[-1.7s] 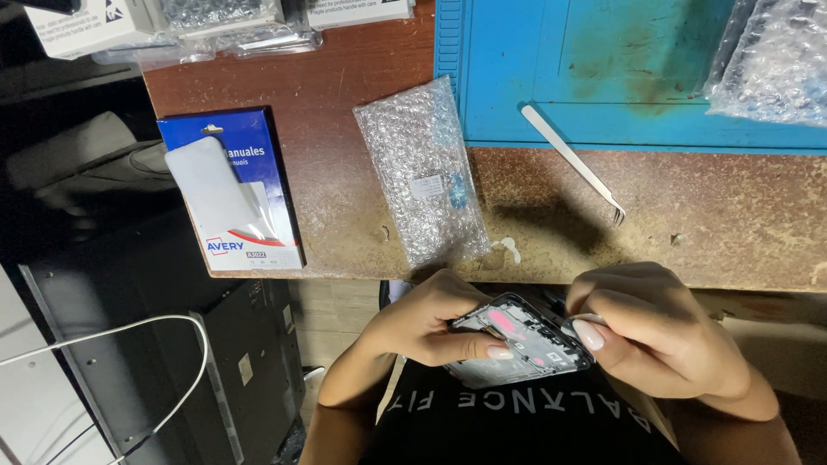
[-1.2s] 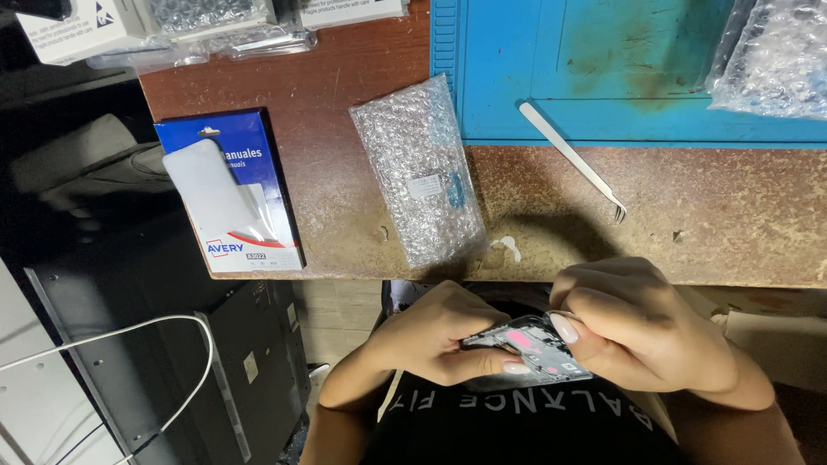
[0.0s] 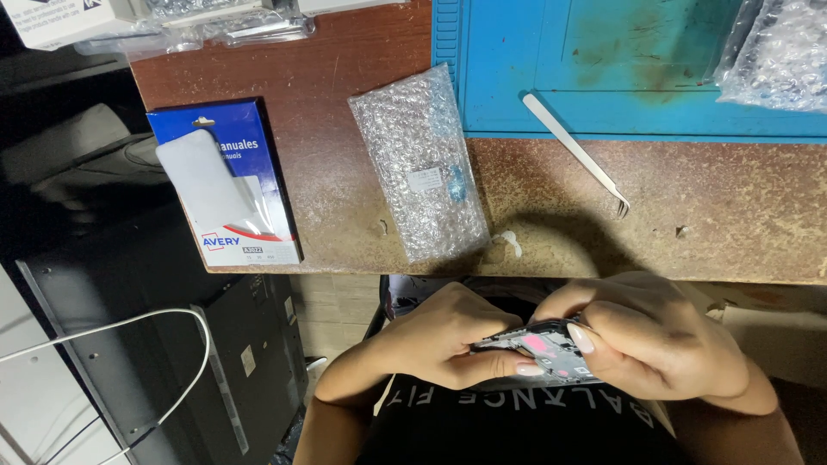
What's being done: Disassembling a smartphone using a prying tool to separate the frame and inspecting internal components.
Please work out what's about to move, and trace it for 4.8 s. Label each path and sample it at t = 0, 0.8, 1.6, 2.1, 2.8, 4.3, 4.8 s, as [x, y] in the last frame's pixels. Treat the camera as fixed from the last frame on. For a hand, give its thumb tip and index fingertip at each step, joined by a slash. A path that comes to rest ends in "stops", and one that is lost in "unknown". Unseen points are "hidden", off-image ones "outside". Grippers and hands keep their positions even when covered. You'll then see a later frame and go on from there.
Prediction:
small metal prying pick: [575, 320] [581, 316] [585, 327] [569, 316] [567, 313] [585, 335] [598, 332]
right hand: [587, 344]/[607, 345] [591, 338]/[612, 334] [592, 345]/[616, 342] [579, 339]/[595, 334] [577, 335]/[598, 326] [588, 343]/[608, 348] [619, 346]/[607, 333]

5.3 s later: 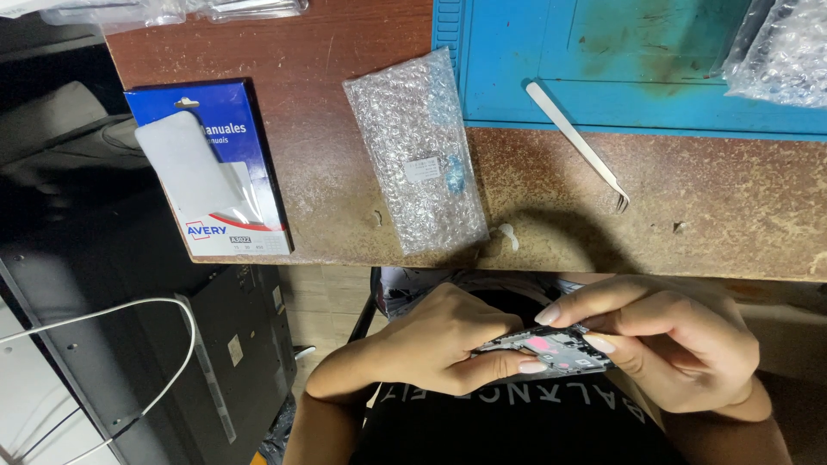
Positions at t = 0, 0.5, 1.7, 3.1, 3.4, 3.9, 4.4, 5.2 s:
gray phone frame with pink mark: [543, 353] [544, 351] [554, 349] [553, 346] [552, 344] [548, 341] [542, 320] [527, 261]
small metal prying pick: [597, 332] [633, 321] [595, 320] [589, 313] [593, 318] hidden hidden [670, 236]
left hand: [531, 366]/[507, 350] [535, 365]/[509, 351] [537, 362]/[514, 345] [535, 357]/[516, 341] [534, 356]/[512, 339] [541, 350]/[515, 333] [535, 337]/[521, 316] [481, 284]/[480, 239]
right hand: [603, 342]/[616, 346] [630, 323]/[641, 324] [609, 315]/[603, 316] [616, 316]/[592, 302] [610, 314]/[601, 320] [594, 314]/[582, 319] [593, 332]/[575, 333] [667, 247]/[696, 244]

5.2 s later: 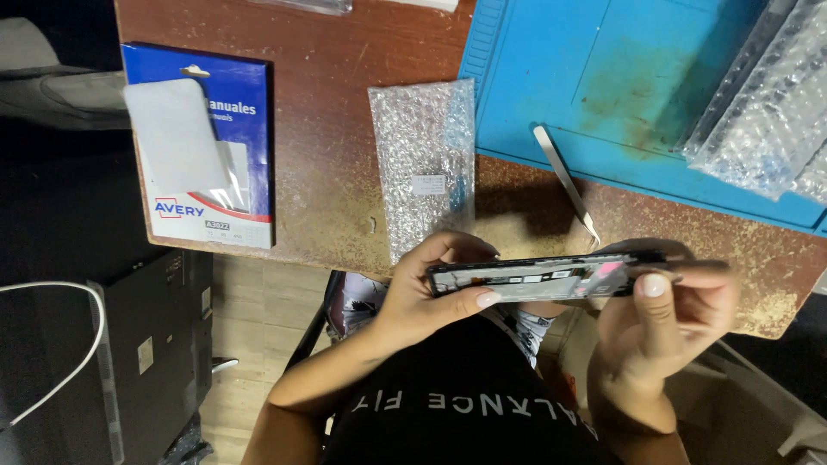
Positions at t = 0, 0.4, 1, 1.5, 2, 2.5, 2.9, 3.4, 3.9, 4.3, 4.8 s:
gray phone frame with pink mark: [530, 279] [501, 262] [465, 267] [473, 275] [484, 283] [486, 281] [483, 280] [484, 281] [474, 285] [480, 286] [483, 288]
small metal prying pick: [653, 271] [619, 275] [567, 317] [552, 319] [560, 310] [558, 313] [553, 309] [550, 308] [592, 285] [553, 310] [557, 311]
left hand: [491, 295]/[489, 254] [457, 284]/[427, 231] [455, 230]/[469, 239] [476, 253]/[483, 226] [503, 285]/[503, 269] [507, 280]/[507, 259] [502, 277]/[502, 259] [504, 277]/[503, 257] [492, 272]/[494, 255] [498, 276]/[501, 261] [500, 279]/[502, 266]
right hand: [652, 280]/[671, 281] [621, 283]/[625, 286] [573, 321]/[566, 324] [556, 324]/[559, 332] [563, 315]/[566, 320] [559, 318]/[571, 317] [551, 313]/[569, 321] [548, 311]/[568, 320] [593, 288]/[609, 304] [550, 314]/[565, 320] [558, 313]/[574, 322]

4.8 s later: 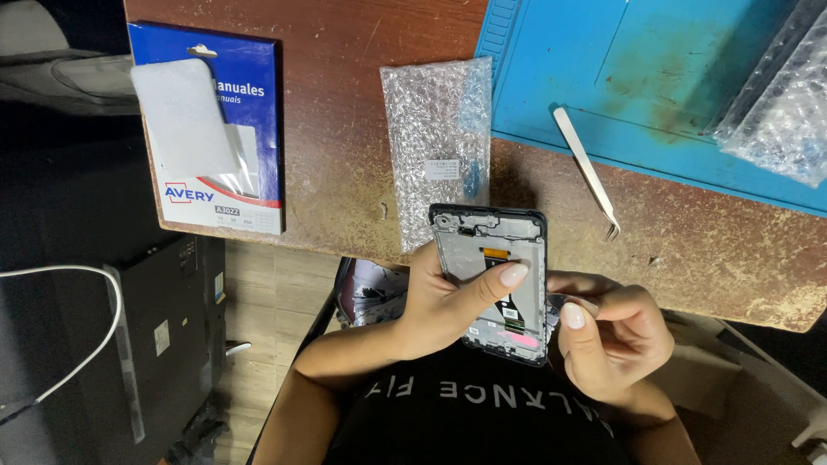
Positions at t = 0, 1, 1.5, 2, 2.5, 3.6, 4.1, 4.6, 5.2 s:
gray phone frame with pink mark: [496, 280] [514, 301] [497, 285] [498, 288] [532, 316] [540, 305] [524, 278] [534, 205] [624, 249]
small metal prying pick: [572, 304] [587, 256] [568, 305] [568, 310] [606, 249] [640, 259] [573, 190] hidden hidden
bubble wrap pouch: [438, 152] [438, 152] [438, 152] [438, 152] [438, 152] [438, 152] [438, 152] [438, 152] [463, 157]
left hand: [515, 270]/[517, 257] [540, 293]/[549, 264] [518, 273]/[521, 255] [518, 277]/[524, 257] [555, 334]/[560, 304] [553, 322]/[499, 305] [534, 288]/[528, 277] [513, 252]/[518, 202] [379, 219]/[501, 192]
right hand: [573, 306]/[590, 316] [592, 258]/[606, 274] [567, 309]/[584, 322] [565, 310]/[584, 327] [606, 254]/[618, 272] [639, 263]/[649, 274] [568, 199]/[590, 170] [583, 250]/[583, 219] [710, 276]/[686, 283]

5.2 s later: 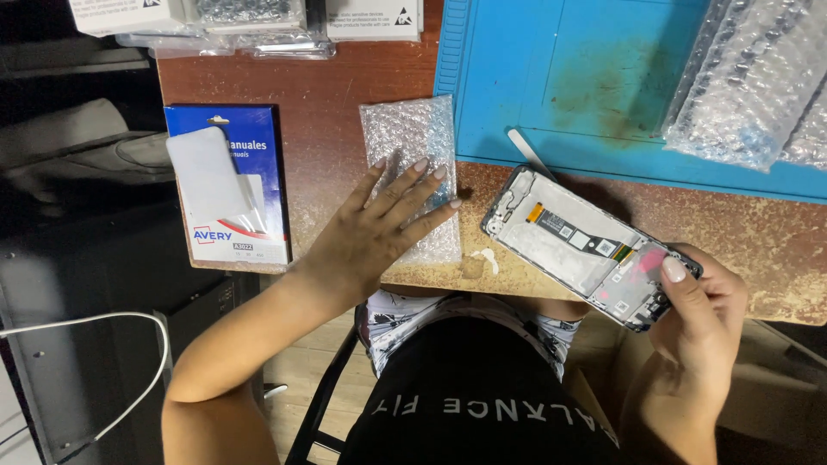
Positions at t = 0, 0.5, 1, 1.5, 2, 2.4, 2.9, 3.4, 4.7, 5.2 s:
gray phone frame with pink mark: [588, 248] [583, 274] [576, 290] [585, 274] [516, 267] [522, 296] [494, 288] [505, 256] [517, 257] [535, 260]
bubble wrap pouch: [413, 178] [401, 184] [415, 210] [420, 231] [446, 244] [495, 285] [504, 301] [513, 264] [520, 254] [537, 257]
left hand: [363, 242]/[458, 205] [388, 239]/[456, 204] [451, 266]/[461, 185] [459, 298]/[481, 205] [496, 313]/[515, 210] [508, 346]/[534, 227] [507, 370]/[558, 240] [496, 288]/[498, 247] [492, 305]/[501, 269] [508, 315]/[512, 293]
right hand: [668, 263]/[652, 274] [662, 276]/[658, 298] [653, 286]/[656, 267] [661, 258]/[653, 272] [577, 276]/[569, 283] [585, 366]/[586, 329] [542, 341]/[523, 328] [508, 304]/[519, 284] [614, 238]/[658, 198] [545, 278]/[530, 251]

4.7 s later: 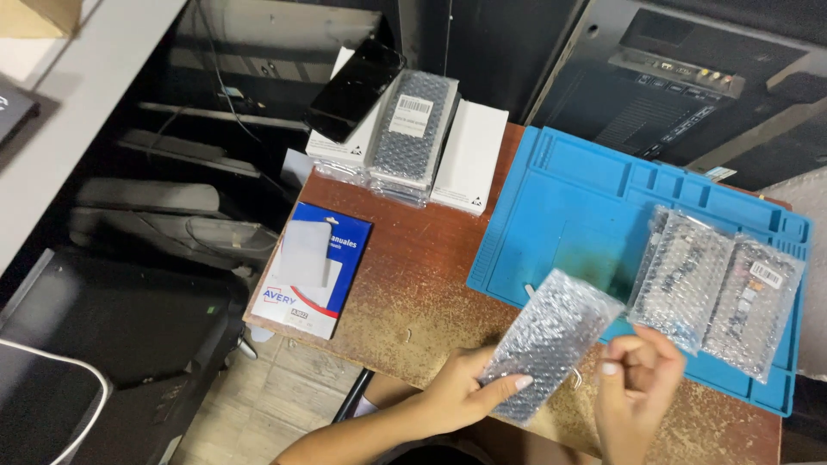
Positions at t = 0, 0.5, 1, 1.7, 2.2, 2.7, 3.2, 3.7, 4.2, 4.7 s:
gray phone frame with pink mark: [543, 351] [546, 374] [538, 442] outside outside [762, 313] [753, 300] [753, 300] hidden hidden
bubble wrap pouch: [548, 345] [549, 363] [543, 420] [579, 443] [777, 461] [751, 305] [743, 310] stops
black phone frame with orange flex cable: [354, 88] [354, 88] [354, 88] [354, 88] [354, 88] [375, 79] [368, 74] [540, 326] [543, 362] [540, 361]
left hand: [524, 380]/[529, 360] [526, 408]/[528, 393] outside outside [556, 268]/[552, 257] [388, 116]/[344, 72] [372, 103]/[340, 74] [502, 337]/[552, 331] [495, 373]/[533, 381] [498, 378]/[531, 385]
right hand: [607, 361]/[636, 330] [551, 395]/[539, 373] outside/[530, 435] outside outside [808, 326]/[800, 322] [734, 350]/[734, 342] [572, 401]/[588, 368] [549, 399]/[549, 391] [507, 403]/[520, 376]

